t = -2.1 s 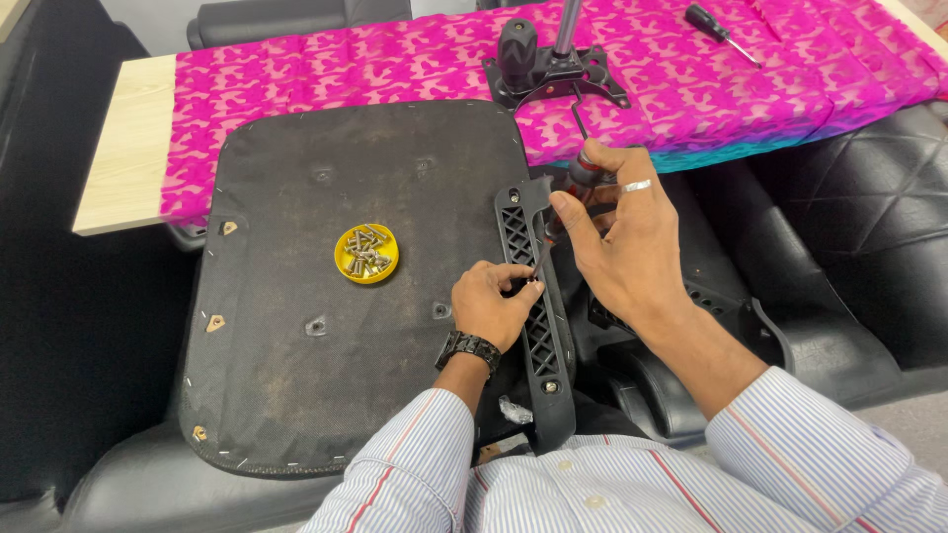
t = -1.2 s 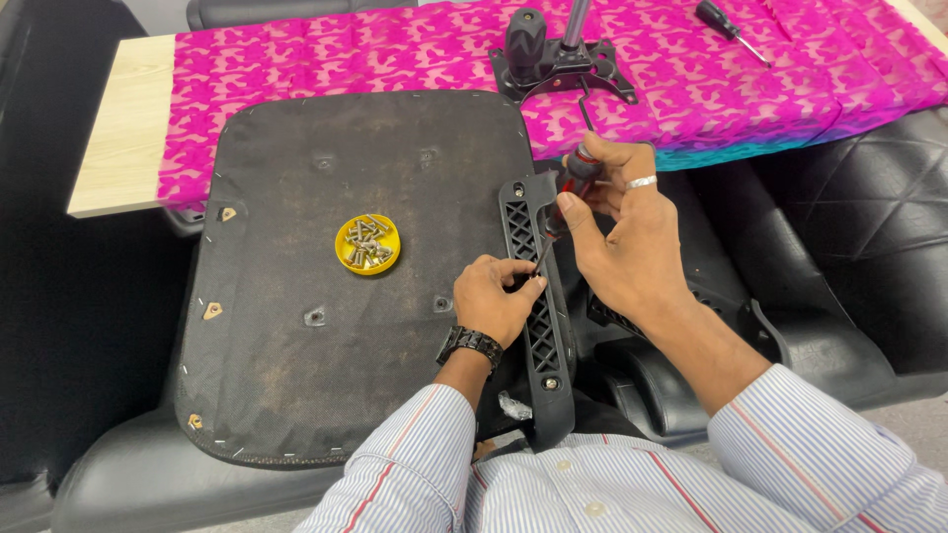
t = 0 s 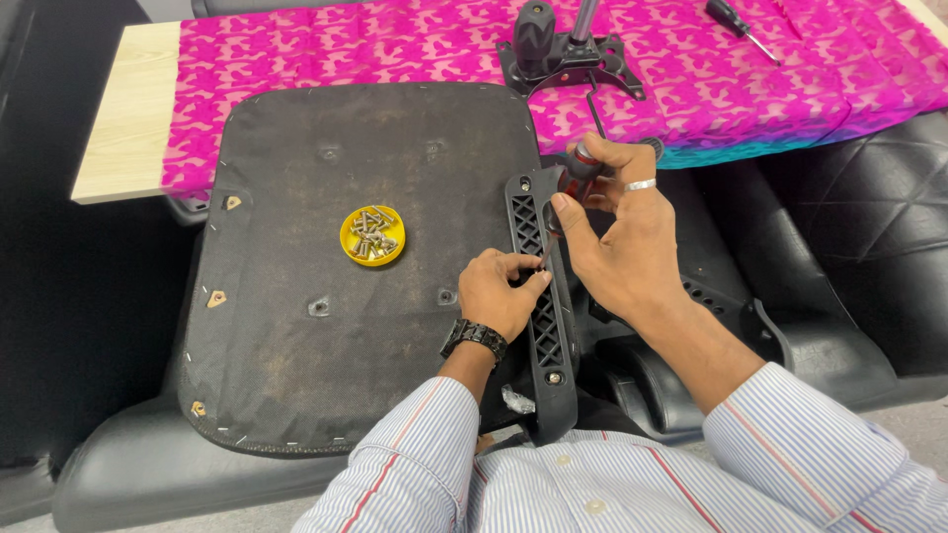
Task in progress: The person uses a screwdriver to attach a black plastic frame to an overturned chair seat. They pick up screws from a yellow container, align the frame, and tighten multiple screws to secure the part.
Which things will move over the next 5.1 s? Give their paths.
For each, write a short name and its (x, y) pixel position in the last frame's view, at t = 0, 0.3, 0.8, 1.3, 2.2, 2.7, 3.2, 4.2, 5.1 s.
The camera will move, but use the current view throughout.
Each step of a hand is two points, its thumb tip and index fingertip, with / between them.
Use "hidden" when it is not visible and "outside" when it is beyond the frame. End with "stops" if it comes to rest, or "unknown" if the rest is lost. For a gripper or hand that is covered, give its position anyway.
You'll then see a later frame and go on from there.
right hand: (557, 197)/(589, 140) (553, 196)/(592, 147) (562, 195)/(594, 140) (568, 194)/(589, 143) (552, 194)/(592, 158) (555, 197)/(586, 152) (558, 185)/(579, 138) (543, 207)/(567, 160) (543, 202)/(574, 161)

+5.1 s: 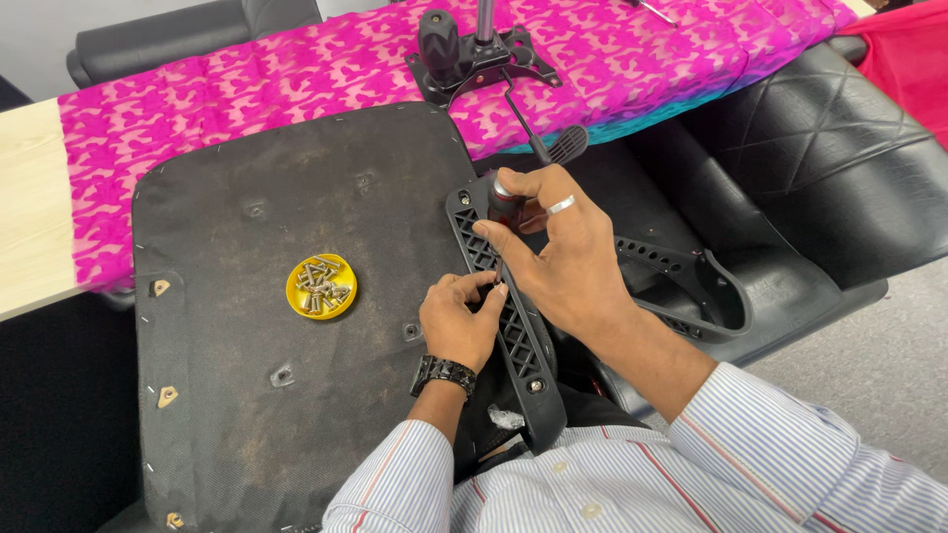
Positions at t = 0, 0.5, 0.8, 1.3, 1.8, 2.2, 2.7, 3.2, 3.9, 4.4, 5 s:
red and black screwdriver: (501, 215) (501, 211) (512, 204) (517, 208) (512, 207) (524, 204) (532, 206) (533, 208) (533, 211) (539, 209) (538, 218)
right hand: (487, 225)/(508, 178) (485, 222)/(509, 176) (500, 210)/(518, 163) (500, 215)/(524, 172) (490, 217)/(517, 168) (505, 213)/(538, 164) (513, 219)/(544, 167) (516, 216)/(540, 162) (516, 223)/(547, 174) (521, 214)/(550, 164) (511, 224)/(539, 174)

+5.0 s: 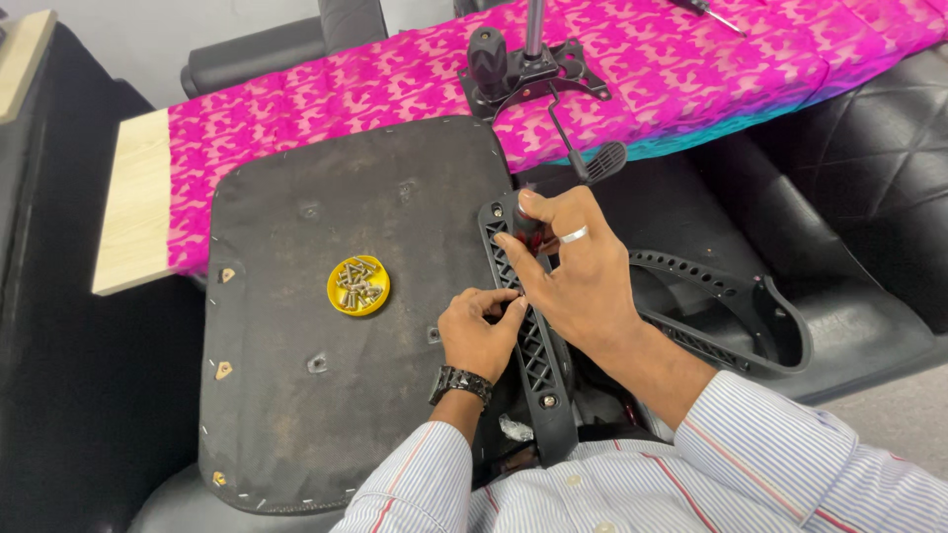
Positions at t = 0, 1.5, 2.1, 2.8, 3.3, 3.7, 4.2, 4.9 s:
red and black screwdriver: (527, 235) (549, 228) (526, 234) (528, 225) (530, 226) (528, 226) (529, 226) (530, 234)
left hand: (521, 304)/(512, 294) (528, 306)/(516, 299) (523, 308)/(511, 304) (528, 331)/(506, 306) (517, 325)/(491, 285) stops
right hand: (505, 239)/(527, 195) (537, 239)/(547, 189) (513, 244)/(528, 194) (522, 233)/(548, 179) (524, 236)/(545, 175) (522, 234)/(543, 176) (522, 234)/(543, 180) (522, 246)/(543, 190)

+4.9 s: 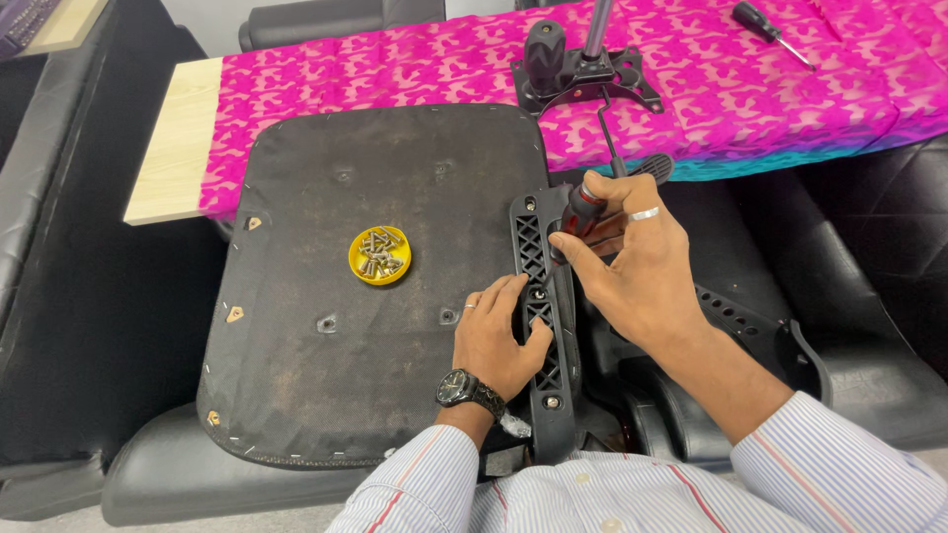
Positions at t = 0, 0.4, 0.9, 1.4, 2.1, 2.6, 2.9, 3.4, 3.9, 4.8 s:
red and black screwdriver: (572, 227) (583, 223) (578, 227) (580, 221) (574, 220) (569, 215) (561, 214) (551, 235) (567, 236) (562, 237)
right hand: (561, 238)/(593, 182) (581, 234)/(613, 175) (561, 235)/(595, 187) (571, 228)/(605, 181) (559, 224)/(597, 176) (558, 222)/(590, 172) (550, 225)/(578, 170) (549, 246)/(569, 198) (549, 237)/(589, 195) (548, 234)/(585, 199)

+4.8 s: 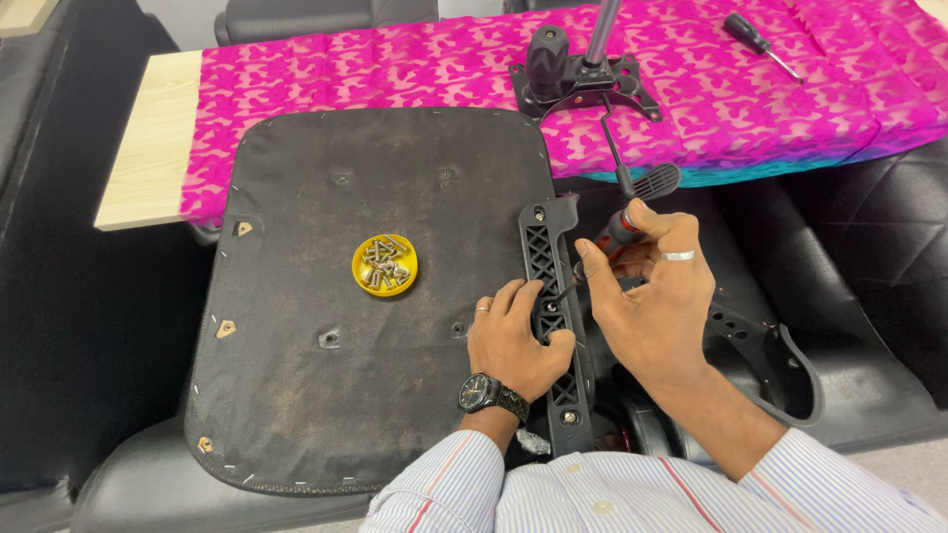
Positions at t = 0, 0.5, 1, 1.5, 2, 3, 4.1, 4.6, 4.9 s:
red and black screwdriver: (603, 249) (601, 251) (627, 238) (720, 311) (685, 354) (640, 321) (643, 382) (661, 415) (626, 430)
black plastic armrest frame: (733, 349) (733, 349) (733, 349) (733, 349) (733, 349) (712, 337) (780, 383) (880, 312) (820, 400)
left hand: (550, 336)/(534, 283) (550, 335)/(534, 283) (552, 332)/(535, 281) (558, 319)/(534, 274) (701, 372)/(672, 359) (662, 342)/(640, 348) (673, 425)/(641, 447) (729, 477)/(671, 484) outside/(607, 300)
right hand: (586, 245)/(630, 211) (584, 250)/(630, 218) (607, 234)/(663, 198) (749, 266)/(772, 243) (702, 318)/(704, 299) (736, 396)/(739, 374) (841, 476)/(863, 457) (943, 451)/outside (873, 497)/(937, 464)

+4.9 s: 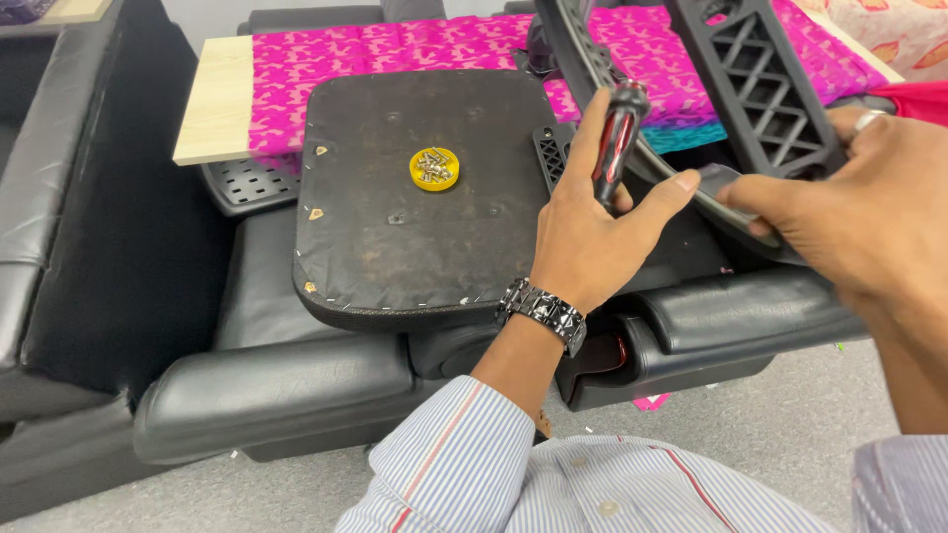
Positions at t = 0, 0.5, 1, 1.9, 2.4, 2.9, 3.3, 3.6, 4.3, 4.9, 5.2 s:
red and black screwdriver: (612, 160) (257, 167) (212, 265) (280, 216) (268, 215) (272, 210) (268, 220) (255, 235) hidden hidden hidden
black plastic armrest frame: (699, 96) (233, 197) (209, 280) (295, 219) (303, 213) (303, 212) (306, 216) (309, 219) (334, 229) (324, 229) (324, 228)
left hand: (691, 187)/(599, 102) (390, 168)/(375, 198) (303, 275)/(295, 279) (324, 248)/(307, 263) (328, 248)/(302, 239) (334, 243)/(299, 234) (332, 247)/(303, 240) (312, 234)/(302, 247) (342, 338)/(347, 356) (334, 321)/(342, 335) (330, 321)/(344, 336)
right hand: (743, 191)/(772, 170) (381, 295)/(396, 251) (412, 282)/(423, 271) (435, 269)/(452, 273) (433, 276)/(447, 277) (440, 280)/(450, 281) (441, 280)/(451, 282) (439, 282)/(449, 284) (300, 326)/(314, 243) (306, 337)/(316, 243) (307, 337)/(317, 243)

